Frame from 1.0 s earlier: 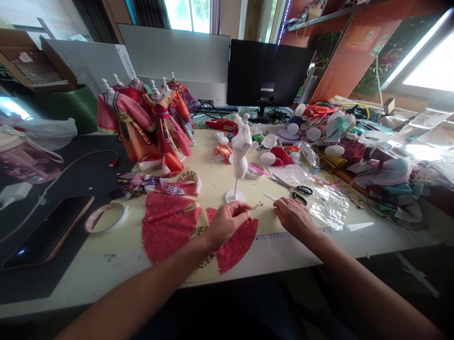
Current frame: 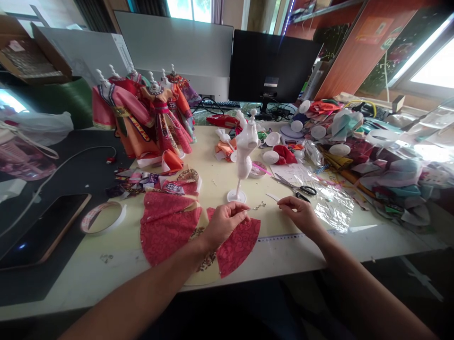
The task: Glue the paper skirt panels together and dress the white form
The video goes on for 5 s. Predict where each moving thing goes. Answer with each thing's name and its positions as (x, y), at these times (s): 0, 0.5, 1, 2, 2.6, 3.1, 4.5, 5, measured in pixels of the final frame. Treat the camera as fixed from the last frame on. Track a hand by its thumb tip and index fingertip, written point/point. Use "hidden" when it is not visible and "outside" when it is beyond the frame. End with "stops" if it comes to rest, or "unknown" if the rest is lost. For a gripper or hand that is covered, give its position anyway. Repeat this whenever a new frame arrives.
thin white tape strip: (250, 209) (249, 209) (249, 208) (251, 206) (248, 203) (251, 202) (262, 133) (247, 129)
left hand: (249, 212)/(250, 209) (248, 212)/(250, 209) (248, 212)/(250, 208) (246, 209)/(250, 204) (240, 206)/(248, 199) (246, 211)/(252, 199) (246, 145)/(244, 125) (248, 145)/(242, 126)
right hand: (283, 205)/(278, 206) (281, 198)/(280, 197) (280, 182)/(274, 185) (255, 207)/(254, 209) (251, 204)/(250, 207) (255, 202)/(254, 207) (270, 134)/(270, 140) (251, 131)/(250, 137)

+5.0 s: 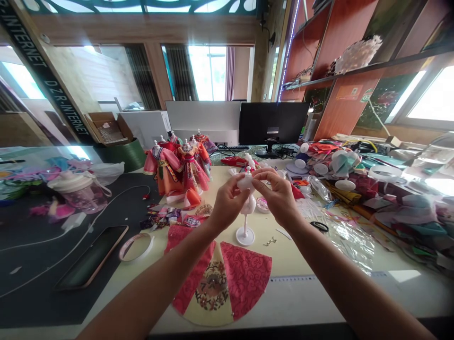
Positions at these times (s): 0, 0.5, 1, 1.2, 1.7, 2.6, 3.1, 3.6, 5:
right hand: (253, 180)/(253, 184) (252, 180)/(252, 183) (253, 179)/(253, 183) (256, 176)/(255, 181) (261, 173)/(259, 182) (262, 171)/(257, 182) (261, 172)/(257, 183) (256, 173)/(255, 182) (252, 179)/(255, 170)

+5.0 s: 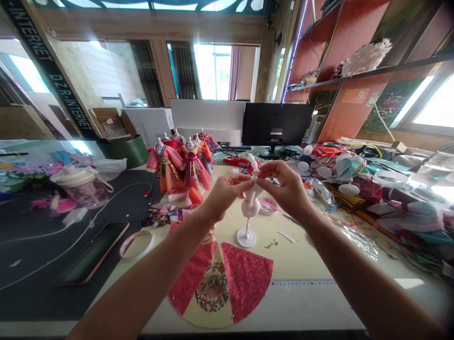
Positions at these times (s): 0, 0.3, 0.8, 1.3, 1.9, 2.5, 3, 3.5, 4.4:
right hand: (258, 180)/(261, 171) (257, 181)/(261, 170) (257, 179)/(260, 171) (257, 181)/(256, 181) (256, 181)/(256, 184) (255, 181)/(256, 183) (255, 178)/(255, 181) (258, 178)/(258, 179) (260, 179)/(259, 181)

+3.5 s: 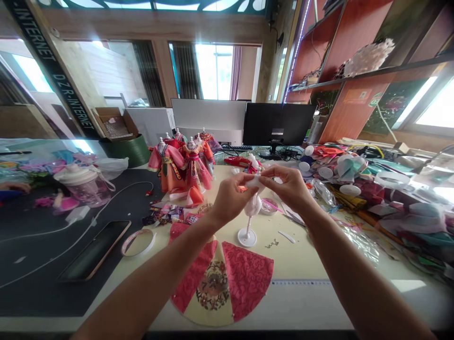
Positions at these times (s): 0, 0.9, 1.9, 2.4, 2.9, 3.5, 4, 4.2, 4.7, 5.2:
right hand: (260, 178)/(260, 179) (262, 179)/(261, 180) (259, 177)/(257, 178) (264, 177)/(262, 179) (267, 176)/(266, 182) (266, 177)/(265, 182) (266, 177)/(265, 182) (266, 177)/(265, 181) (266, 176)/(263, 179) (270, 180)/(267, 179)

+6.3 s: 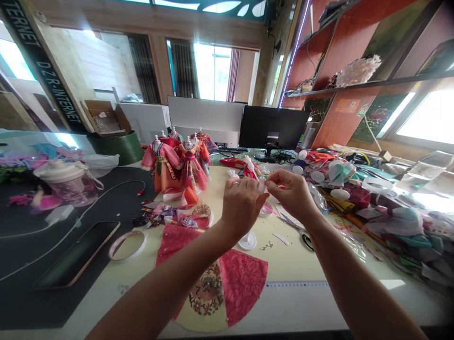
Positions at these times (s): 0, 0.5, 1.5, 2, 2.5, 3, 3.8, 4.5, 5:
thin white tape strip: (265, 183) (263, 182) (263, 180) (265, 181) (265, 183) (267, 183) (276, 185) (282, 212) (259, 242)
left hand: (269, 190)/(259, 188) (269, 190)/(259, 187) (268, 189)/(256, 188) (266, 190)/(258, 187) (269, 189)/(259, 188) (271, 190)/(259, 188) (261, 190)/(256, 176) (259, 190)/(257, 178) (255, 240)/(258, 234)
right hand: (269, 184)/(268, 187) (266, 182)/(264, 181) (265, 181)/(262, 181) (269, 182)/(266, 182) (270, 184)/(269, 187) (269, 184)/(269, 186) (277, 183)/(280, 188) (281, 218)/(283, 224) (265, 240)/(266, 245)

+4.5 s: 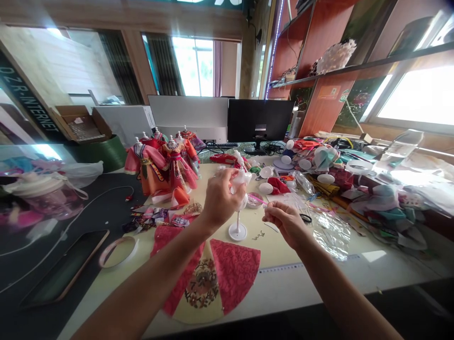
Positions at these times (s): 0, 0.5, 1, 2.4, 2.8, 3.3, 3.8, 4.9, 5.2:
thin white tape strip: (267, 201) (246, 233) (240, 240) (260, 204) (255, 196) hidden hidden hidden hidden
left hand: (243, 183)/(240, 171) (242, 232)/(245, 225) (238, 238)/(241, 239) (233, 241)/(238, 242) (236, 245)/(239, 244) stops
right hand: (266, 207)/(269, 212) (251, 230)/(253, 234) (241, 236)/(241, 237) (262, 207)/(263, 210) (253, 194)/(255, 194) (260, 209)/(258, 210) (264, 229)/(263, 235) (271, 232)/(269, 236) (273, 230)/(271, 232)

